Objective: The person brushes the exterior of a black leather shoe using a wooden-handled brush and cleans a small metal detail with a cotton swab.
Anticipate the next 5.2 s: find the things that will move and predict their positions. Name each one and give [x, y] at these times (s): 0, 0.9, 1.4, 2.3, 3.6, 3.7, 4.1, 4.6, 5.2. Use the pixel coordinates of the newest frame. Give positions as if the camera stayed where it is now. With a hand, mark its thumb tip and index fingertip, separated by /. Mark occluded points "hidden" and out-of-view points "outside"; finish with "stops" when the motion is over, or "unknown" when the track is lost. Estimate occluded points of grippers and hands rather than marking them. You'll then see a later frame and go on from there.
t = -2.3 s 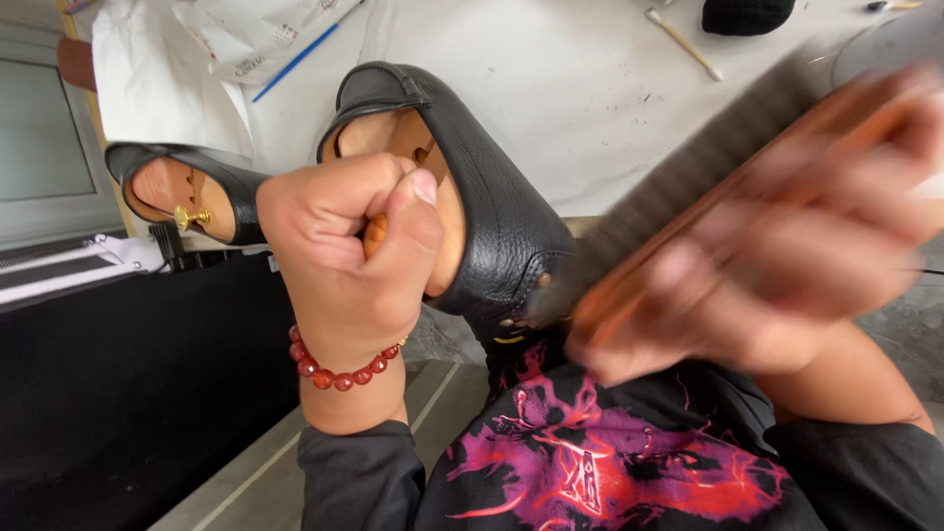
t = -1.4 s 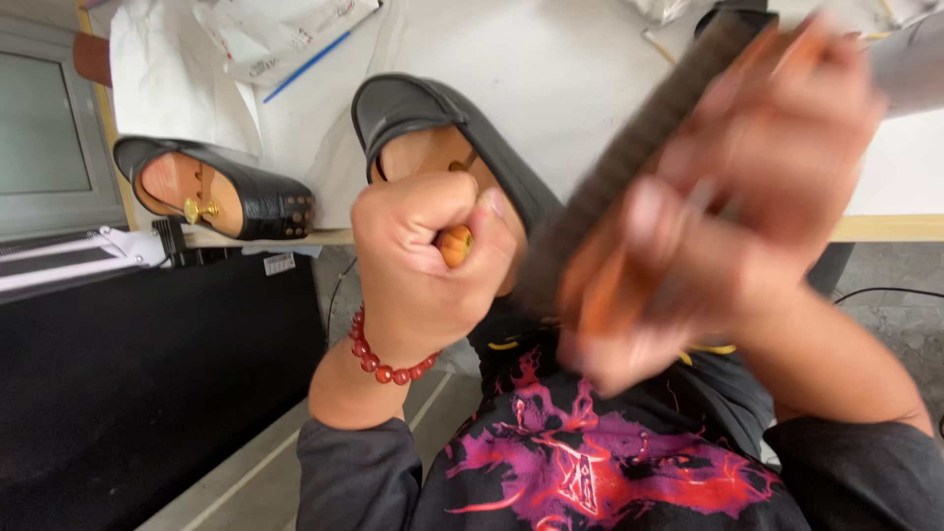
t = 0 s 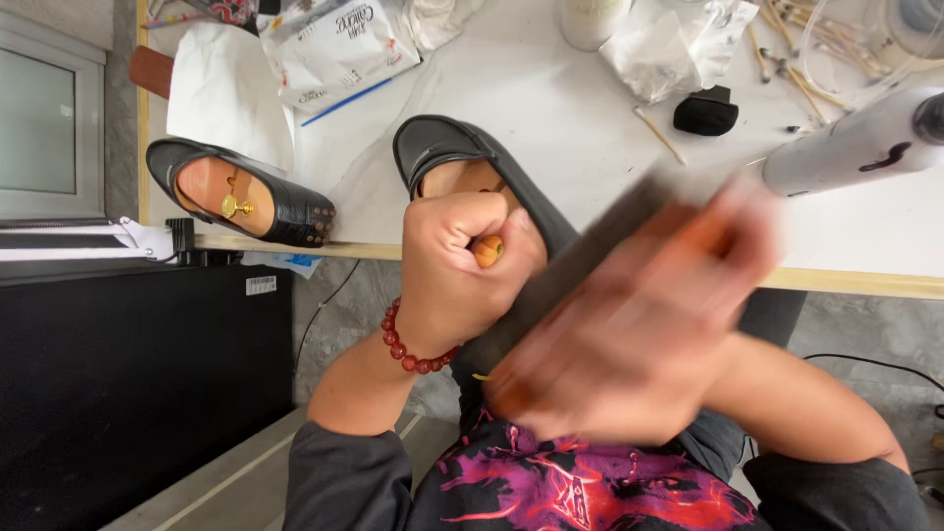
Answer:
black leather loafer with shoe tree: [494, 192] [489, 225] [494, 218] [512, 219] [504, 203] [505, 205] [500, 201] [490, 201] [504, 223]
wooden shoe brush: [612, 288] [585, 254] [604, 326] [679, 286] [733, 262] [733, 269] [719, 233] [726, 225] [652, 301]
left hand: [526, 211]/[470, 259] [493, 280]/[445, 307] [514, 268]/[459, 299] [497, 254]/[485, 273] [441, 237]/[443, 279] [442, 234]/[444, 277] [435, 228]/[439, 274] [425, 225]/[422, 250] [450, 229]/[420, 276]
right hand: [557, 347]/[583, 290] [558, 396]/[555, 285] [539, 424]/[547, 389] [599, 387]/[647, 316] [611, 343]/[705, 280] [607, 352]/[706, 289] [591, 336]/[662, 273] [603, 310]/[707, 247] [573, 373]/[611, 376]

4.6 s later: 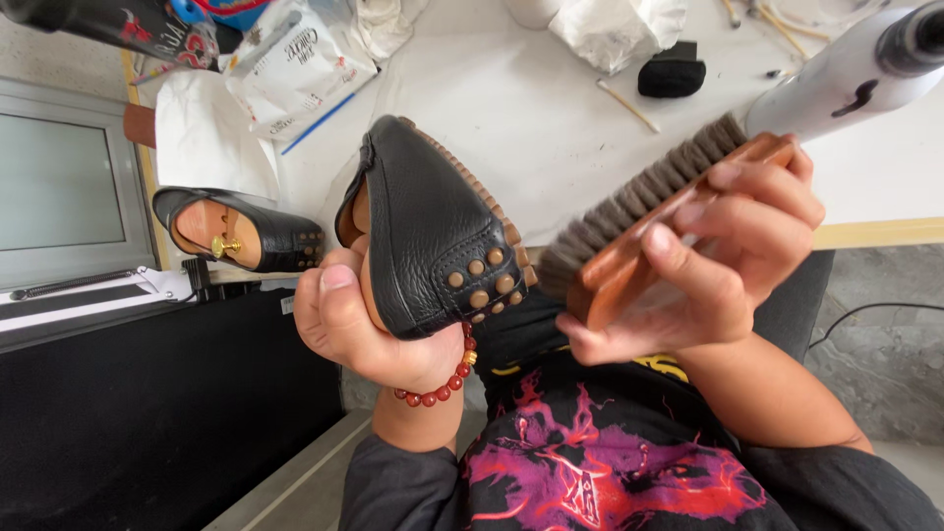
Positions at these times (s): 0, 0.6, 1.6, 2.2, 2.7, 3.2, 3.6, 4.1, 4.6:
black leather loafer with shoe tree: [428, 229] [449, 247] [419, 253] [447, 249] [441, 229] [441, 230] [439, 224] [441, 212] [433, 222]
wooden shoe brush: [664, 224] [608, 309] [560, 298] [595, 282] [526, 325] [510, 374] [513, 332] [500, 387] [501, 316]
left hand: [360, 266]/[368, 287] [390, 263]/[375, 311] [338, 240]/[323, 296] [444, 309]/[405, 344] [442, 334]/[405, 353] [434, 334]/[396, 351] [430, 330]/[397, 350] [437, 323]/[400, 347] [411, 335]/[386, 357]
right hand: [556, 325]/[643, 251] [538, 391]/[573, 392] [498, 387]/[517, 383] [529, 385]/[553, 354] [505, 422]/[497, 385] [499, 408]/[511, 369] [495, 359]/[505, 298] [507, 376]/[516, 311] [519, 340]/[538, 264]

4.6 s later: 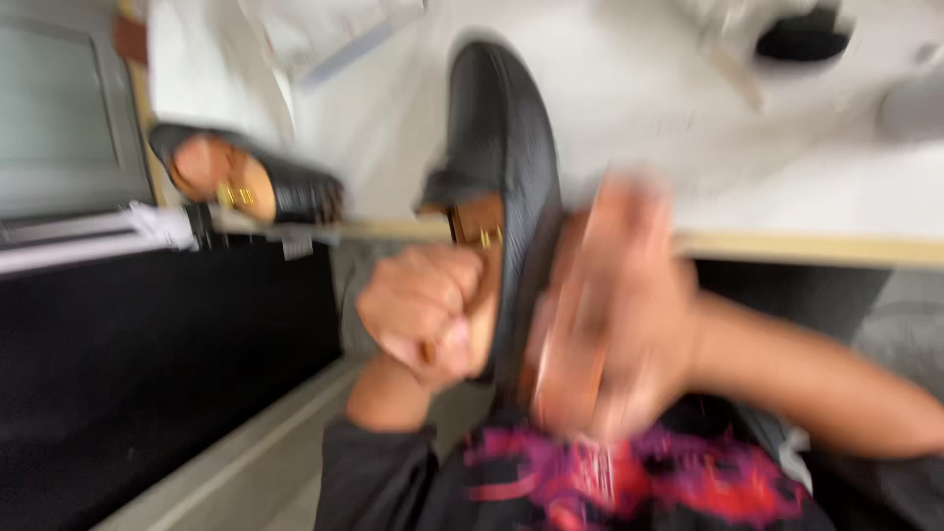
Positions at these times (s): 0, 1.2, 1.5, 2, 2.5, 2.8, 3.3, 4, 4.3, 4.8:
black leather loafer with shoe tree: [499, 192] [498, 211] [487, 209] [494, 198] [511, 193] [505, 204] [469, 176] [468, 183] [463, 165] [459, 159]
wooden shoe brush: [568, 310] [529, 371] [513, 355] [527, 361] [770, 296] [749, 271] [500, 313] [544, 153] [504, 275] [507, 239]
left hand: [463, 318]/[428, 337] [467, 343]/[432, 345] [447, 345]/[421, 345] [471, 335]/[426, 336] [535, 319]/[501, 220] [520, 314]/[496, 228] [420, 302]/[430, 214] [439, 303]/[430, 222] [433, 294]/[420, 216] [450, 285]/[433, 185]
right hand: [583, 337]/[623, 257] [524, 339]/[532, 294] [518, 285]/[534, 259] [539, 387]/[545, 296] outside/[739, 260] [854, 299]/[734, 211] [525, 314]/[473, 304] [524, 233]/[490, 201] [537, 289]/[480, 289] [506, 298]/[484, 280]

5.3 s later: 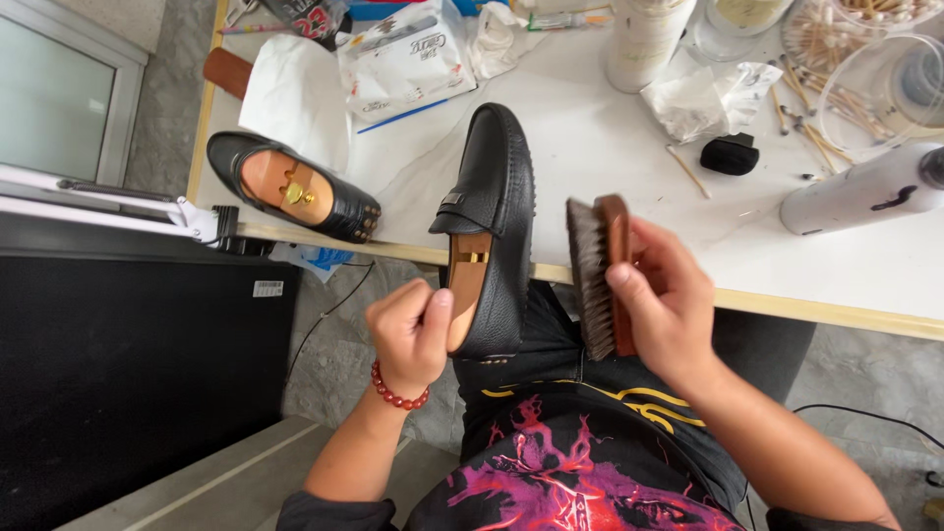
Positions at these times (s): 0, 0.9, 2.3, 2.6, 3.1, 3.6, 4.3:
black leather loafer with shoe tree: [490, 229] [565, 310] [465, 398] [481, 377] [484, 342] [479, 356] [484, 324]
wooden shoe brush: [602, 277] [679, 343] [548, 362] [553, 394] [512, 427] [590, 290] [527, 392]
left hand: [448, 289]/[430, 312] [577, 216]/[510, 245] [435, 368]/[394, 365] [437, 361]/[397, 359] [387, 368]/[365, 363] [394, 384]/[366, 379] [430, 311]/[397, 313]
right hand: [617, 269]/[628, 222] [695, 379]/[759, 320] [522, 400]/[501, 393] [523, 426]/[501, 432] [533, 409]/[521, 407] [554, 350]/[546, 340] [530, 414]/[502, 440]

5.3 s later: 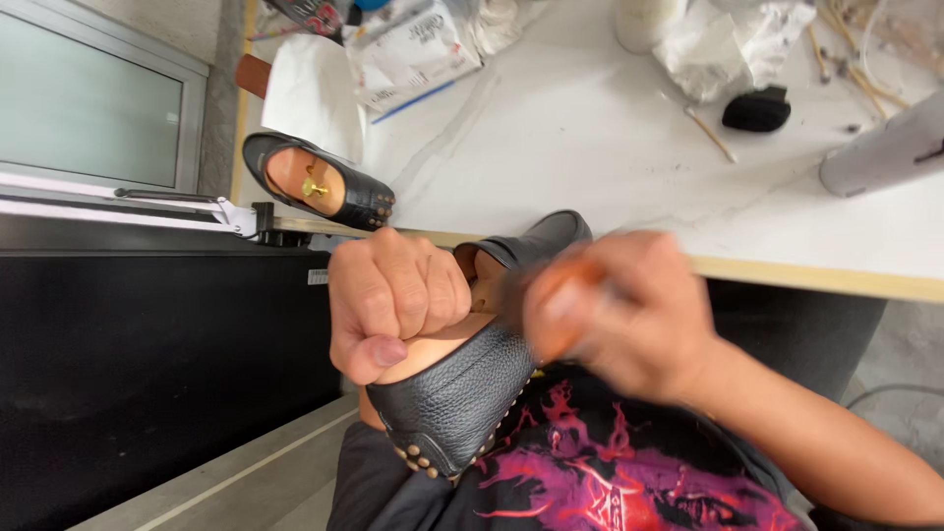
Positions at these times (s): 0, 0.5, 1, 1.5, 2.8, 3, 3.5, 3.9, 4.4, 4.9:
black leather loafer with shoe tree: [469, 351] [478, 327] [488, 303] [468, 357] [500, 312] [485, 325] [486, 349] [487, 314] [498, 322] [532, 301]
wooden shoe brush: [558, 302] [583, 276] [467, 447] [538, 367] [490, 447] [529, 390] [558, 324] [534, 388] [611, 239] [624, 294]
right hand: [548, 341]/[544, 321] [550, 322]/[542, 302] [501, 444]/[475, 444] [535, 382]/[501, 377] [521, 468]/[495, 491] [525, 403]/[503, 405] [552, 354]/[523, 336] [558, 382]/[542, 363] [595, 289]/[596, 245] [641, 347]/[659, 276]

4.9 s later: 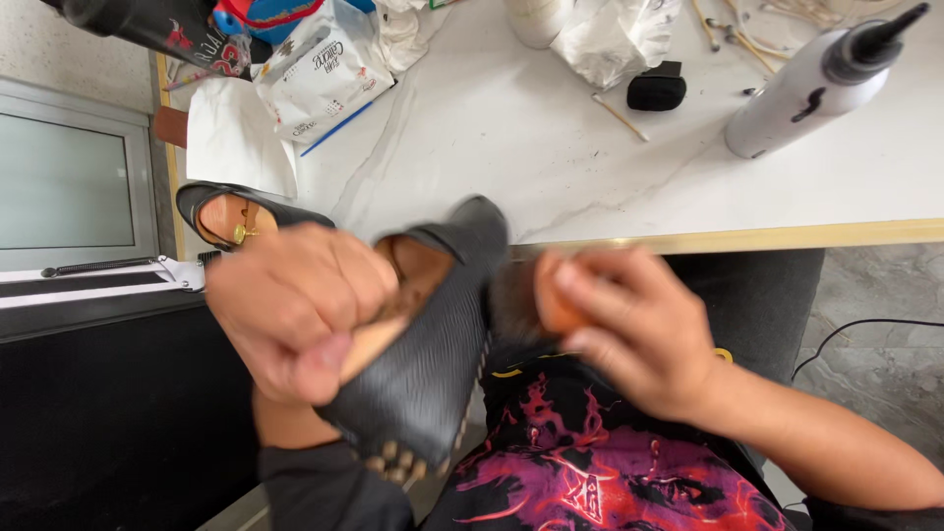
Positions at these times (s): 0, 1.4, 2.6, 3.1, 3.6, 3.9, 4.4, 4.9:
black leather loafer with shoe tree: [425, 336] [465, 212] [422, 223] [416, 226] [402, 225] [414, 231] [427, 203] [461, 208]
wooden shoe brush: [543, 298] [605, 232] [481, 236] [468, 232] [433, 118] [471, 259] [484, 217] [518, 165]
left hand: [366, 341]/[314, 353] [441, 309]/[426, 240] [445, 323]/[410, 254] [451, 325]/[417, 260] [452, 315]/[417, 256] [451, 321]/[411, 262] [464, 302]/[422, 237] [463, 314]/[451, 239]
right hand: [571, 345]/[567, 277] [601, 222]/[629, 151] [455, 224]/[490, 160] [448, 230]/[477, 157] [434, 171]/[462, 97] [448, 271]/[472, 194] [469, 234]/[488, 157] [523, 186]/[518, 103]

